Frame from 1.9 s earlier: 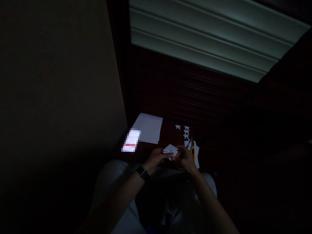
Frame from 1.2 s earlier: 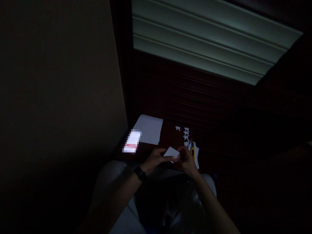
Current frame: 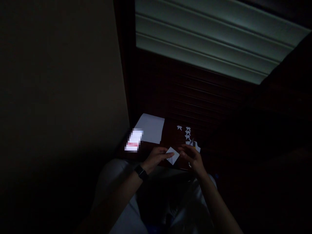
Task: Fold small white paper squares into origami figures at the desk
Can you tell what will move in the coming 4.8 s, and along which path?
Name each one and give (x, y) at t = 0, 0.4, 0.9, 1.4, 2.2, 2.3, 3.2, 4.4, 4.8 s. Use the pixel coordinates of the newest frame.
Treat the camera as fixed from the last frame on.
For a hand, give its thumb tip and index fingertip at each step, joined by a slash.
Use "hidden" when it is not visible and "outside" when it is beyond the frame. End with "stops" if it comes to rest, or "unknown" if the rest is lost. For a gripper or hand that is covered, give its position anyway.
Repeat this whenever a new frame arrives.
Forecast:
folded white origami paper: (173, 155) (173, 160) (173, 162) (175, 163) (174, 160) stops
left hand: (173, 153)/(173, 155) (175, 153)/(177, 157) (176, 155)/(179, 159) (177, 157)/(180, 156) (177, 157)/(179, 154) (177, 157)/(179, 154) (177, 159)/(178, 153) (179, 162)/(177, 152) (180, 160)/(179, 155)
right hand: (182, 154)/(181, 148) (182, 164)/(178, 157) (180, 167)/(178, 159) (180, 156)/(178, 157) (178, 156)/(179, 157) (178, 155)/(179, 156) (177, 155)/(181, 153) stops

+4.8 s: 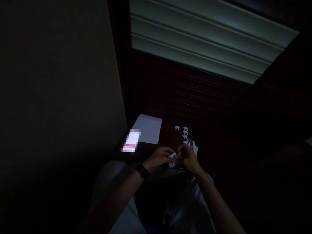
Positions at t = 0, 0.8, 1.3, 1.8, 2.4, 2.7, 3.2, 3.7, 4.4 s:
left hand: (177, 160)/(176, 155) (175, 155)/(176, 158) (175, 154)/(176, 156) (177, 158)/(178, 160) (169, 148)/(170, 150) (170, 148)/(169, 150) (171, 150)/(171, 152) (173, 152)/(173, 154) (173, 152)/(174, 153)
right hand: (176, 156)/(179, 151) (174, 160)/(175, 153) (173, 161)/(173, 150) (174, 163)/(172, 153) (173, 161)/(174, 151) (172, 161)/(172, 152) (172, 158)/(171, 155) (174, 160)/(173, 159) (175, 157)/(174, 156)

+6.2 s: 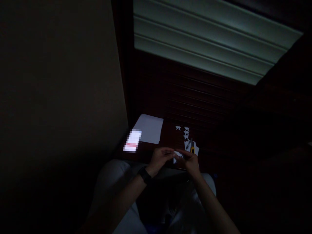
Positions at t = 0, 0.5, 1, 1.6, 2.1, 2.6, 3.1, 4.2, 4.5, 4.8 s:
left hand: (175, 154)/(175, 151) (175, 155)/(175, 151) (175, 154)/(175, 151) (175, 154)/(174, 151) (175, 154)/(174, 150) (174, 154)/(174, 150) (176, 152)/(174, 155) (175, 152)/(173, 157) stops

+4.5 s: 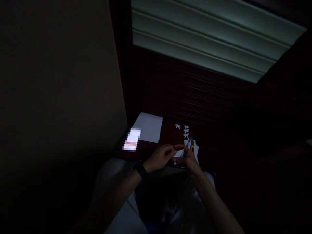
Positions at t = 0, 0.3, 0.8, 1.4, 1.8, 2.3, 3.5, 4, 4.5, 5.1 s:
folded white origami paper: (178, 155) (179, 155) (177, 156) (173, 151) (170, 151) (169, 154) (171, 150) stops
left hand: (176, 152)/(174, 157) (176, 152)/(175, 157) (174, 153)/(173, 158) (170, 147)/(168, 152) (171, 150)/(167, 154) (170, 149)/(167, 154) (169, 149)/(171, 150) (170, 150)/(172, 149) (171, 150)/(172, 147) (175, 154)/(175, 147)
right hand: (175, 158)/(177, 148) (175, 157)/(177, 147) (174, 159)/(175, 150) (176, 152)/(177, 148) (175, 151)/(175, 149) (173, 154)/(173, 154) (179, 156)/(178, 149) (176, 159)/(175, 153) (178, 155)/(176, 152) (180, 152)/(176, 151)

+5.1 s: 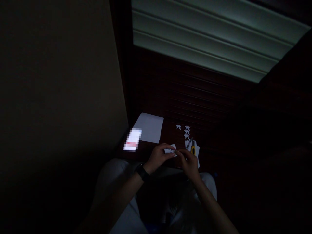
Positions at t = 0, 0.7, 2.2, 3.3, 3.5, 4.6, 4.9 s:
folded white origami paper: (171, 150) (170, 151) (172, 152) (170, 155) stops

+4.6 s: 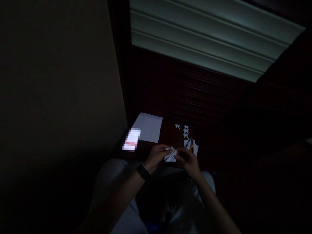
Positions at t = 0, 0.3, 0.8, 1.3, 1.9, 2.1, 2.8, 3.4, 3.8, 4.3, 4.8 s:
folded white origami paper: (171, 155) (171, 154) (172, 154) (171, 152) (172, 153) (172, 152) (169, 140) (165, 129) stops
left hand: (173, 150)/(172, 148) (174, 150)/(174, 151) (175, 151)/(174, 148) (174, 154)/(173, 149) (174, 155)/(173, 149) (175, 155)/(174, 149) (172, 142)/(171, 138) (166, 130)/(166, 128) stops
right hand: (177, 156)/(177, 151) (177, 156)/(177, 154) (179, 153)/(177, 152) (178, 153)/(177, 152) (178, 154)/(177, 153) (179, 153)/(178, 153) (177, 141)/(175, 141) (170, 131)/(168, 131) (171, 134)/(168, 133) stops

